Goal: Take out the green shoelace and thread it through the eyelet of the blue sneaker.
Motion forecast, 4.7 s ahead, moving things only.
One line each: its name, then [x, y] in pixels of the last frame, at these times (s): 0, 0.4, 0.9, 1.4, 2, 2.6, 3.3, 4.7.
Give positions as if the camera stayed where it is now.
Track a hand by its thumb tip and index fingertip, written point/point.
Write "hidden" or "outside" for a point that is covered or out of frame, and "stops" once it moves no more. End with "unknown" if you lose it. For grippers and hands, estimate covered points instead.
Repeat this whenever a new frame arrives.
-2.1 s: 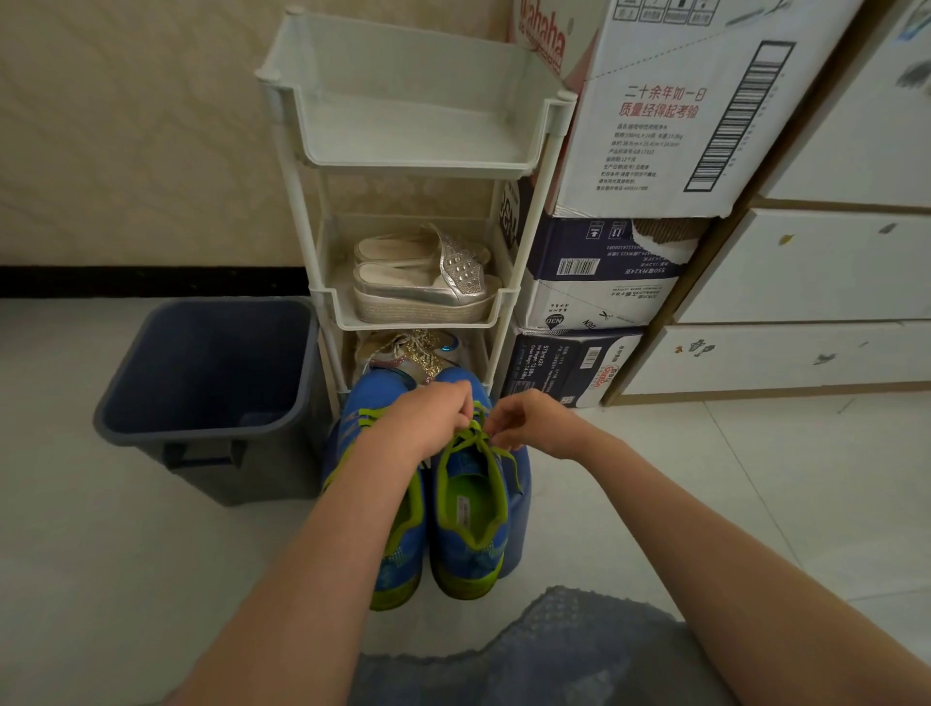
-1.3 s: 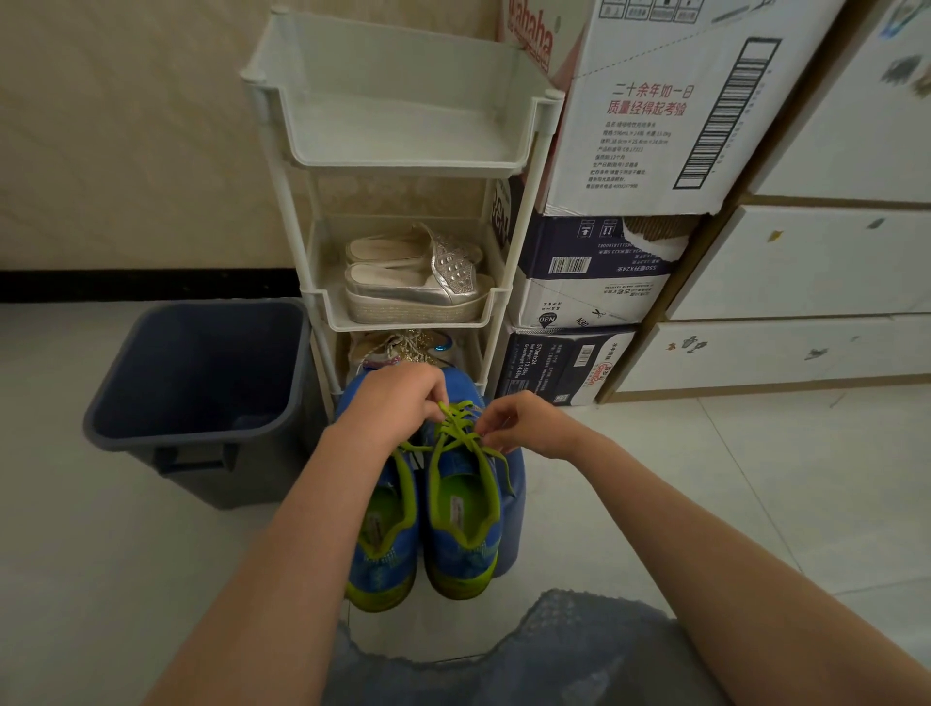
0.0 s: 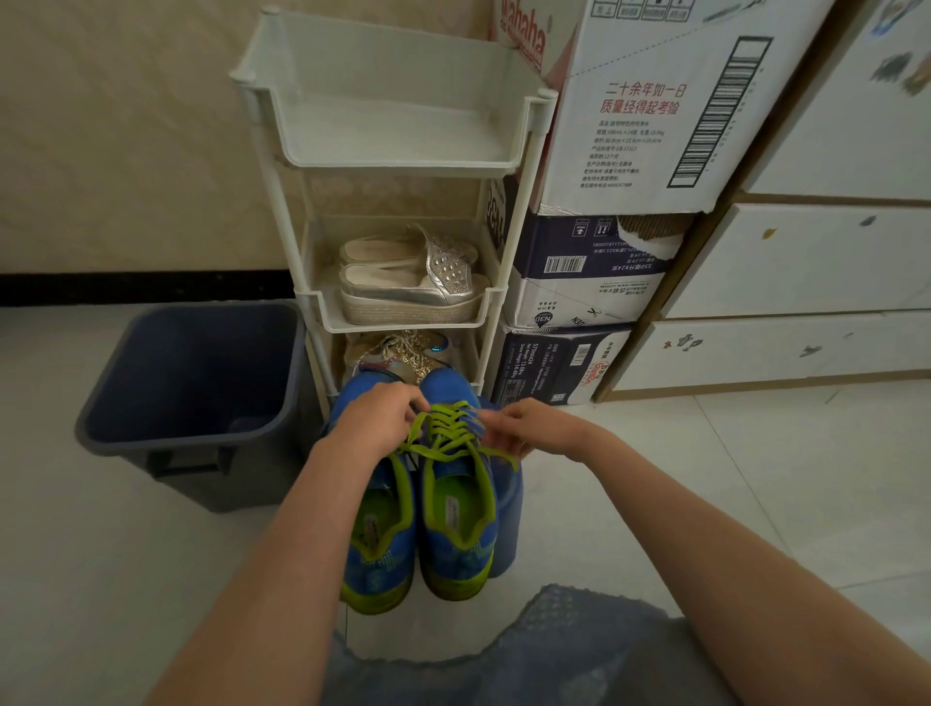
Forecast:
green shoelace: [447, 432] [457, 437] [454, 430] [452, 430] [454, 430] [451, 430] [452, 407] [452, 392]
left hand: [410, 424]/[428, 408] [420, 429]/[456, 432] [434, 435]/[435, 421] [420, 443]/[432, 416] [427, 442]/[435, 429] [426, 424]/[426, 420] [438, 288]/[453, 286] [452, 230]/[472, 237]
right hand: [476, 421]/[485, 444] [516, 443]/[521, 453] [495, 453]/[483, 411] [481, 446]/[485, 449] [487, 450]/[484, 451] [479, 449]/[491, 459] [464, 340]/[428, 320] [474, 285]/[467, 285]

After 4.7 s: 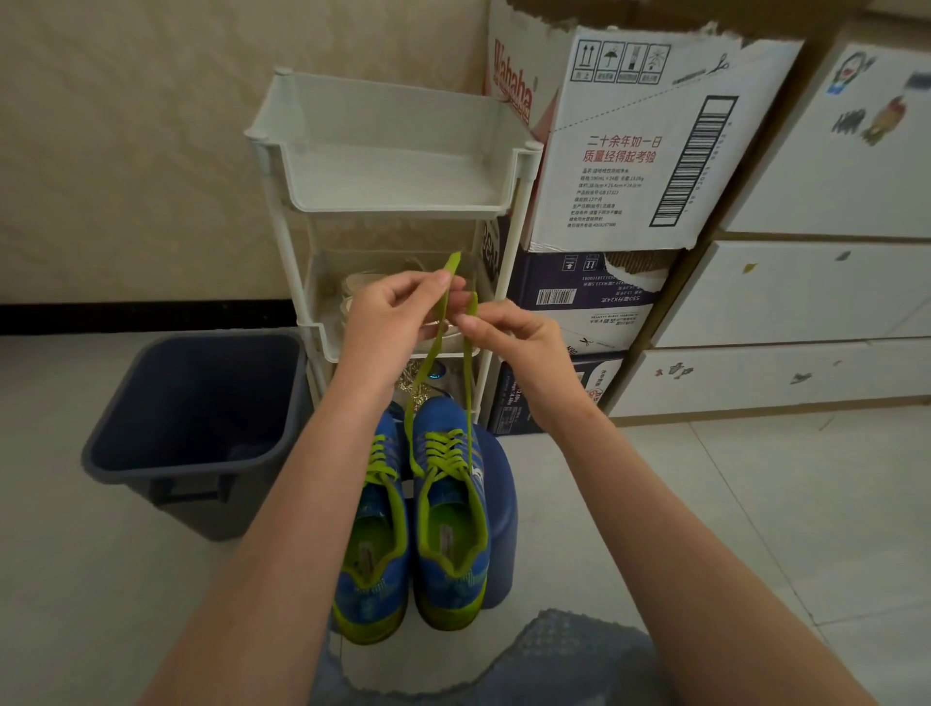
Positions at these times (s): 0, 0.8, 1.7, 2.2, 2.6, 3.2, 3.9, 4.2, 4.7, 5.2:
green shoelace: [444, 422] [442, 457] stops
left hand: [443, 273]/[462, 279] [439, 469]/[427, 459] [438, 440]/[439, 443] [442, 454]/[442, 453] [424, 442]/[426, 458] [432, 441]/[428, 458] [429, 453]/[427, 455] [422, 451]/[423, 455] [423, 451]/[424, 454] [419, 427]/[424, 436]
right hand: [465, 322]/[458, 321] [446, 467]/[447, 464] [450, 453]/[455, 462] [453, 451]/[460, 464] [462, 439]/[463, 455] [450, 460]/[456, 461] [451, 438]/[446, 438] [446, 449]/[450, 446] [453, 440]/[461, 457] [447, 448]/[450, 452]

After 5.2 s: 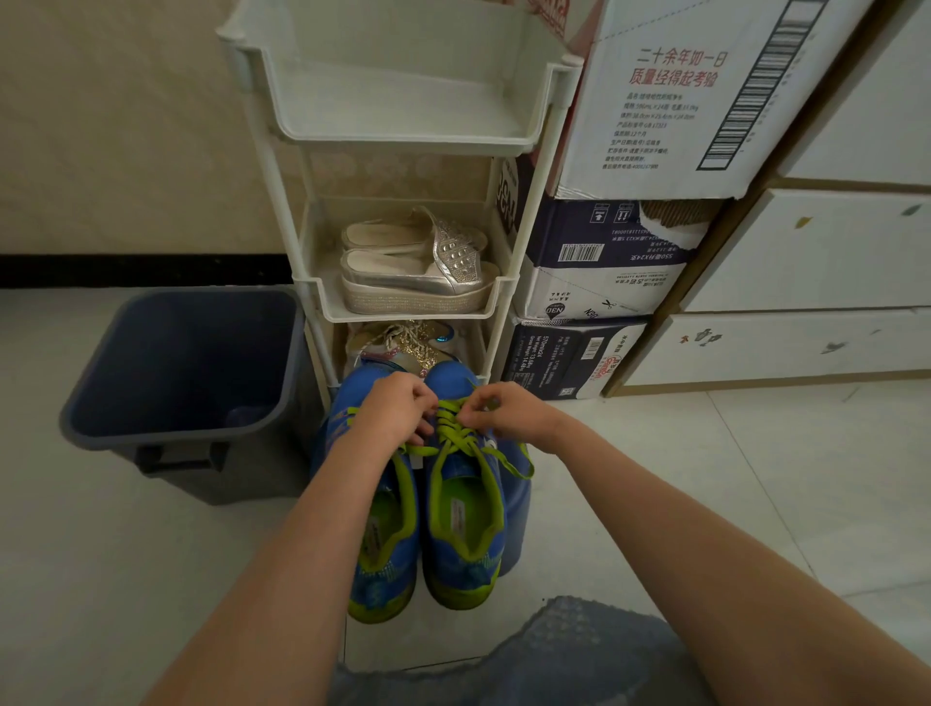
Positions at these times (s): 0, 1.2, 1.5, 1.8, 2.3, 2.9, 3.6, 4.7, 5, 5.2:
left hand: [429, 395]/[434, 405] [441, 402]/[434, 409] [428, 397]/[427, 405] [417, 397]/[424, 402] [427, 395]/[438, 392] [427, 404]/[440, 405] [416, 394]/[423, 386] [426, 394]/[441, 389] [432, 393]/[439, 396] [432, 392]/[440, 397]
right hand: [459, 418]/[463, 422] [472, 394]/[467, 402] [465, 394]/[456, 391] [454, 401]/[453, 399] [467, 389]/[470, 402] [468, 380]/[464, 385] [430, 395]/[441, 391] [474, 388]/[465, 392] [468, 398]/[468, 399] [474, 391]/[473, 402]

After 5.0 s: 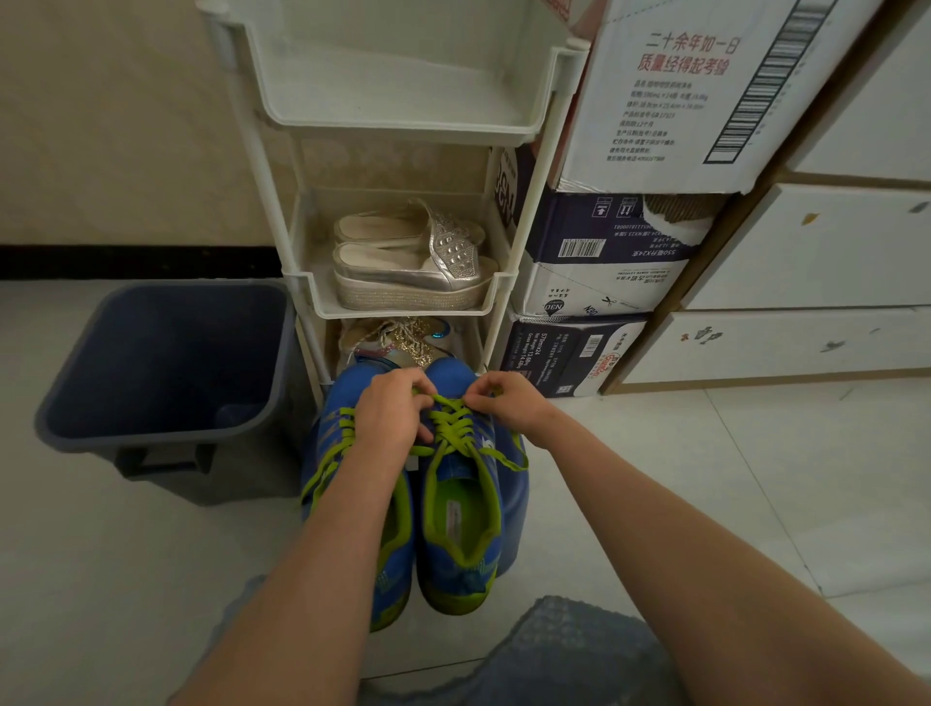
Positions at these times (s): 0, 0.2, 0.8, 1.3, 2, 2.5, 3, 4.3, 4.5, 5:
left hand: [428, 393]/[435, 396] [428, 392]/[436, 397] [426, 390]/[433, 392] [421, 407]/[435, 406] [436, 397]/[443, 402] [432, 408]/[445, 400] [430, 406]/[441, 408] [433, 402]/[444, 401] [425, 407]/[431, 403] [424, 415]/[434, 415]
right hand: [465, 398]/[465, 399] [471, 391]/[470, 402] [465, 393]/[466, 397] [468, 409]/[464, 406] [463, 402]/[465, 402] [459, 390]/[459, 389] [477, 406]/[470, 405] [460, 397]/[452, 401] [471, 388]/[467, 387] [470, 419]/[466, 412]

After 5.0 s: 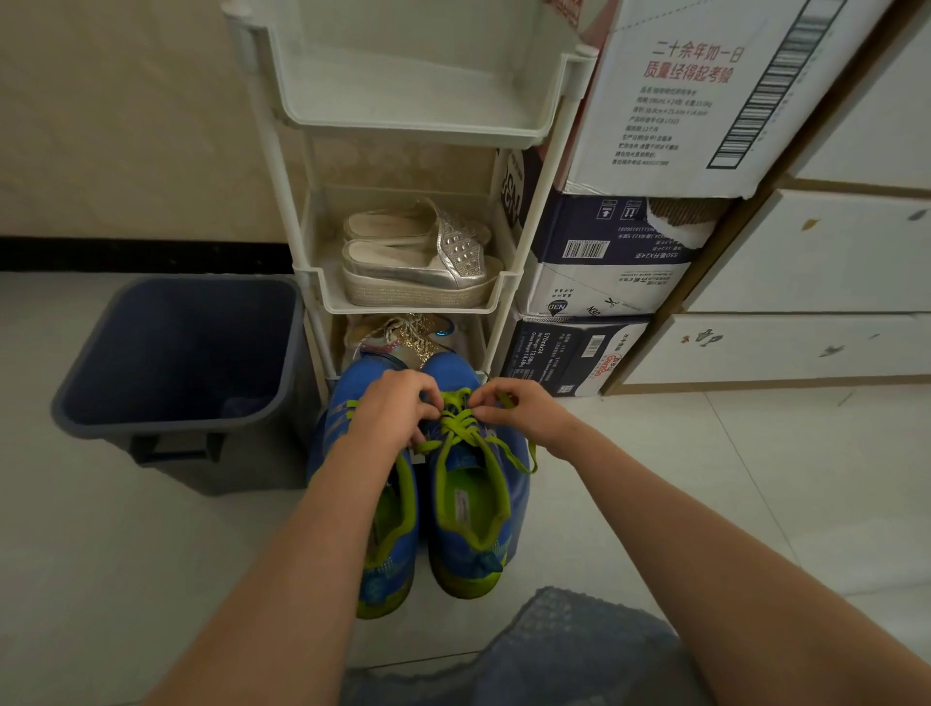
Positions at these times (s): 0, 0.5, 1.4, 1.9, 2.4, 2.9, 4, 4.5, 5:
left hand: [430, 409]/[439, 409] [423, 402]/[441, 407] [437, 395]/[445, 399] [428, 409]/[443, 410] [431, 398]/[439, 403] [432, 415]/[443, 418] [452, 400]/[458, 408] [438, 412]/[456, 411] [440, 400]/[449, 405]
right hand: [474, 414]/[470, 407] [469, 406]/[469, 407] [478, 392]/[471, 392] [480, 418]/[476, 408] [474, 403]/[470, 402] [492, 421]/[485, 416] [476, 395]/[471, 397] [490, 421]/[486, 411] [482, 409]/[480, 407]

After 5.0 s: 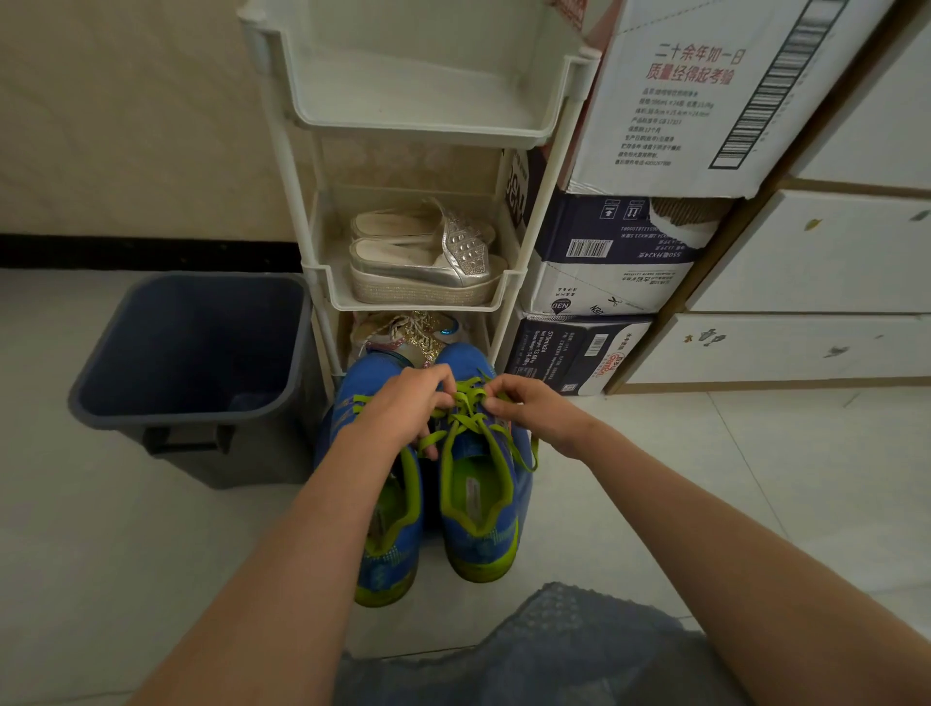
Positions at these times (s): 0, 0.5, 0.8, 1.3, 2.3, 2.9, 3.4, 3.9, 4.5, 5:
left hand: [445, 395]/[454, 400] [448, 404]/[450, 405] [444, 429]/[452, 431] [450, 409]/[455, 416] [448, 428]/[457, 422] [450, 405]/[458, 405] [456, 430]/[450, 420] [425, 423]/[419, 424] [411, 424]/[405, 427] [460, 184]/[485, 156]
right hand: [485, 405]/[483, 402] [496, 408]/[502, 405] [494, 432]/[490, 426] [490, 415]/[491, 418] [502, 430]/[497, 421] [497, 416]/[498, 419] [507, 427]/[518, 445] [557, 442]/[557, 444] [560, 446]/[561, 450] [565, 203]/[570, 156]

